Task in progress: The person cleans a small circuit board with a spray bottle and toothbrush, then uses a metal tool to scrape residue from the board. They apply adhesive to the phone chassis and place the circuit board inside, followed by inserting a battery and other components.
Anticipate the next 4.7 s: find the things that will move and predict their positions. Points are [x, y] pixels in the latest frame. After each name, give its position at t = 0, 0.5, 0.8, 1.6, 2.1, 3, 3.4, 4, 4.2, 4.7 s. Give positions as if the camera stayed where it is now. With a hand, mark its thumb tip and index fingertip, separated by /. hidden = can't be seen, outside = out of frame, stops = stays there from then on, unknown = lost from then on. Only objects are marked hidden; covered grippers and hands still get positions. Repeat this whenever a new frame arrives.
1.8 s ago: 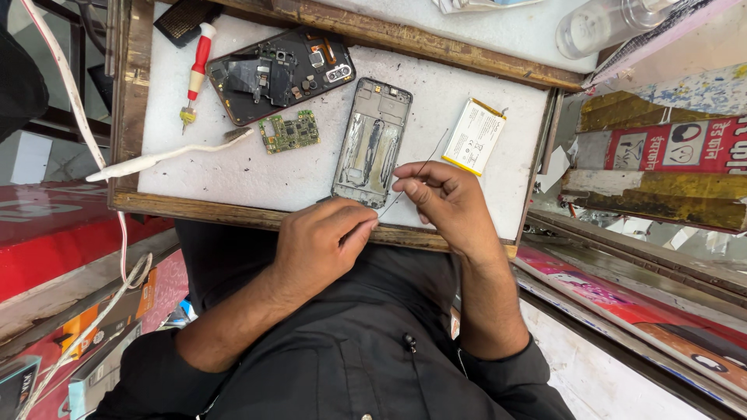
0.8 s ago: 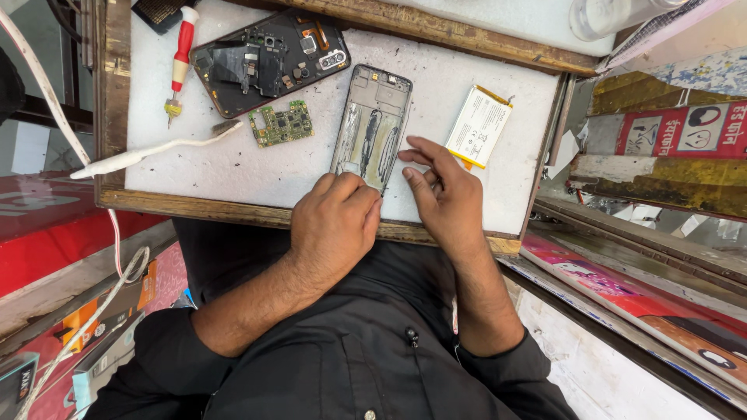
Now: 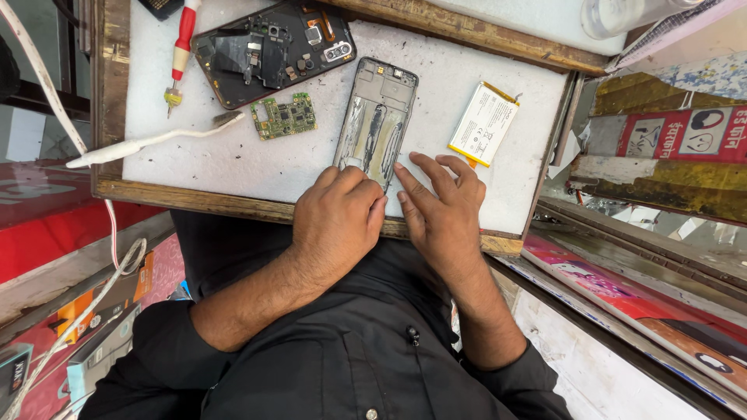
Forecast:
black motherboard cover plate: [250, 56] [250, 56] [250, 56] [250, 56] [250, 56] [260, 50] [229, 45] [196, 67] [185, 67] [225, 19]
left hand: [382, 204]/[374, 198] [380, 204]/[371, 198] [377, 202]/[370, 199] [377, 204]/[370, 198] [377, 204]/[371, 196] [290, 83]/[242, 39] [241, 72]/[225, 46] [161, 82]/[161, 61] [147, 88]/[149, 68] [267, 128]/[254, 100]
right hand: [400, 195]/[398, 166] [395, 197]/[389, 168] [400, 196]/[399, 166] [393, 203]/[389, 180] [397, 184]/[397, 148] [403, 173]/[416, 134] [407, 172]/[419, 139] [408, 173]/[420, 143] [407, 174]/[418, 145] [408, 178]/[413, 148]

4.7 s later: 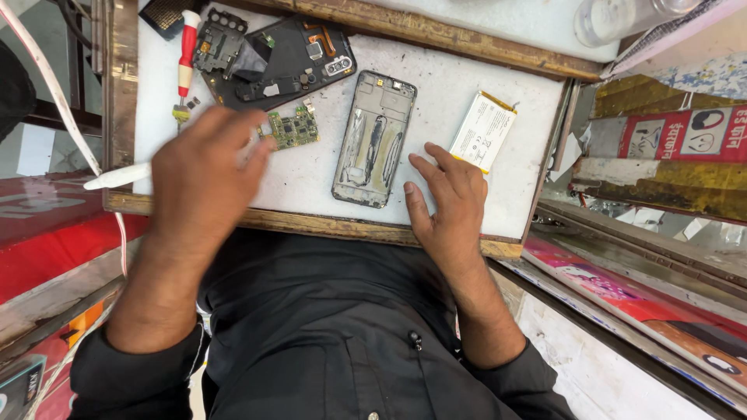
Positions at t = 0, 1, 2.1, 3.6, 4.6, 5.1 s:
green main circuit board: [293, 127] [402, 95] [405, 92] [412, 107] stops
left hand: [270, 144]/[258, 118] [376, 109]/[380, 102] [390, 119]/[407, 95] [410, 97]/[414, 88] [414, 94]/[419, 88] [400, 107]/[414, 98]
right hand: [409, 188]/[413, 160] [404, 195]/[403, 169] [401, 196]/[401, 167] [392, 192]/[414, 142] [397, 180]/[420, 126] [394, 178]/[417, 125]

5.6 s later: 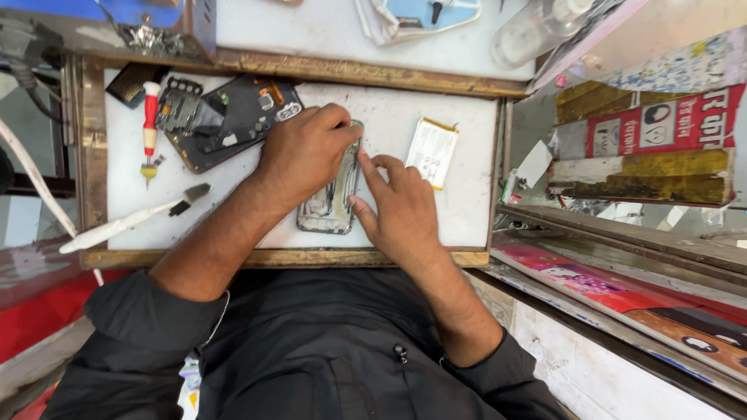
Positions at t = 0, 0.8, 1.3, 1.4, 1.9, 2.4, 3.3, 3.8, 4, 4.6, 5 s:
right hand: [350, 202]/[362, 153] [350, 201]/[361, 152] [350, 201]/[361, 152] [350, 201]/[361, 152] [349, 202]/[362, 152] [350, 203]/[363, 153] [350, 203]/[362, 155] [352, 205]/[359, 157] [369, 274]/[362, 259] unknown

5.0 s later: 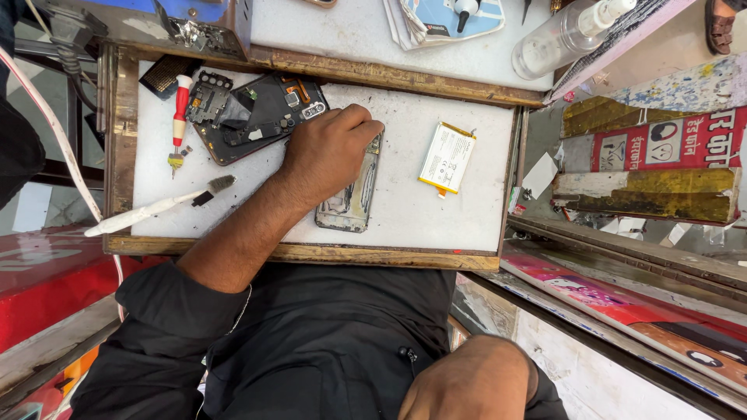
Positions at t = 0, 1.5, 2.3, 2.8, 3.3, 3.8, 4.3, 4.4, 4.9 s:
green main circuit board: [375, 142] [372, 141] [359, 134] stops
small camera module: hidden hidden [285, 149] [285, 149] [294, 144] [316, 156] [330, 139] [343, 129] hidden
left hand: [362, 136]/[378, 125] [362, 145]/[373, 128] [342, 200]/[345, 174] [257, 173]/[262, 159] [286, 152]/[289, 140] [311, 164]/[317, 147] [327, 139]/[326, 131] [340, 130]/[339, 122] [357, 106]/[359, 99]
right hand: outside [363, 195]/[379, 154] [372, 170]/[372, 134] [424, 187]/[420, 180] [410, 185]/[403, 178] stops

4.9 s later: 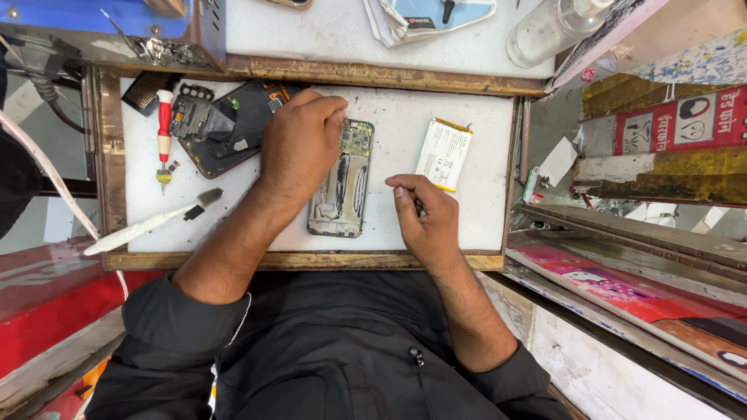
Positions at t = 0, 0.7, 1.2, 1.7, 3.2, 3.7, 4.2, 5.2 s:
grey phone chassis: [344, 178] [344, 178] [344, 178] [344, 178] [344, 178] [349, 185] [357, 171] [334, 192]
green main circuit board: [356, 138] [356, 138] [356, 138] [356, 138] [356, 138] [356, 138] [365, 143] [370, 173]
left hand: [342, 114]/[344, 106] [336, 130]/[348, 118] [346, 122]/[343, 124] [346, 123]/[340, 123] [327, 156]/[343, 126] [330, 157]/[343, 125] [356, 201]/[366, 154] [350, 216]/[365, 182]
right hand: [400, 188]/[393, 181] [398, 189]/[390, 182] [397, 188]/[389, 181] [399, 189]/[391, 182] [396, 190]/[389, 183] [397, 193]/[389, 186] [407, 190]/[400, 183] [380, 175]/[375, 156]

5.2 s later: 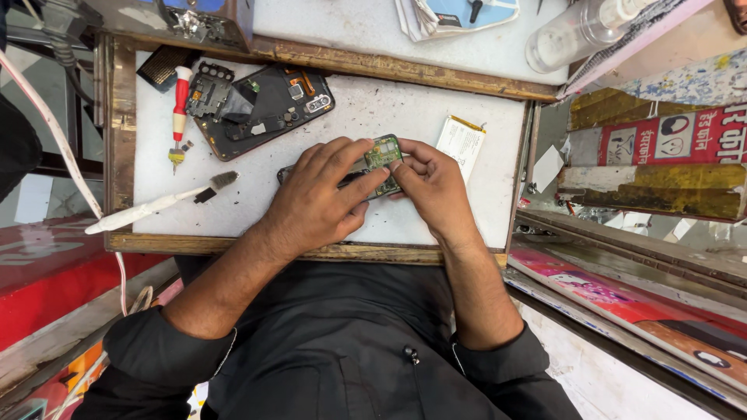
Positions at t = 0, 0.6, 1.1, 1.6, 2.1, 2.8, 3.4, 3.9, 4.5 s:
black motherboard cover plate: [212, 91] [212, 91] [212, 91] [218, 73] [169, 106] [167, 114] stops
left hand: [362, 202]/[384, 168] [358, 204]/[383, 171] [283, 147]/[282, 112] [241, 123]/[226, 80] [151, 112]/[146, 80] [294, 124]/[288, 105] [283, 114]/[283, 98] [311, 114]/[307, 108] [382, 152]/[381, 153]
right hand: [394, 163]/[388, 144] [401, 165]/[399, 138] [442, 190]/[435, 178] [436, 190]/[429, 180] [432, 188]/[426, 177] [427, 186]/[422, 173] [425, 185]/[422, 175] [421, 185]/[417, 177] [401, 191]/[397, 177]

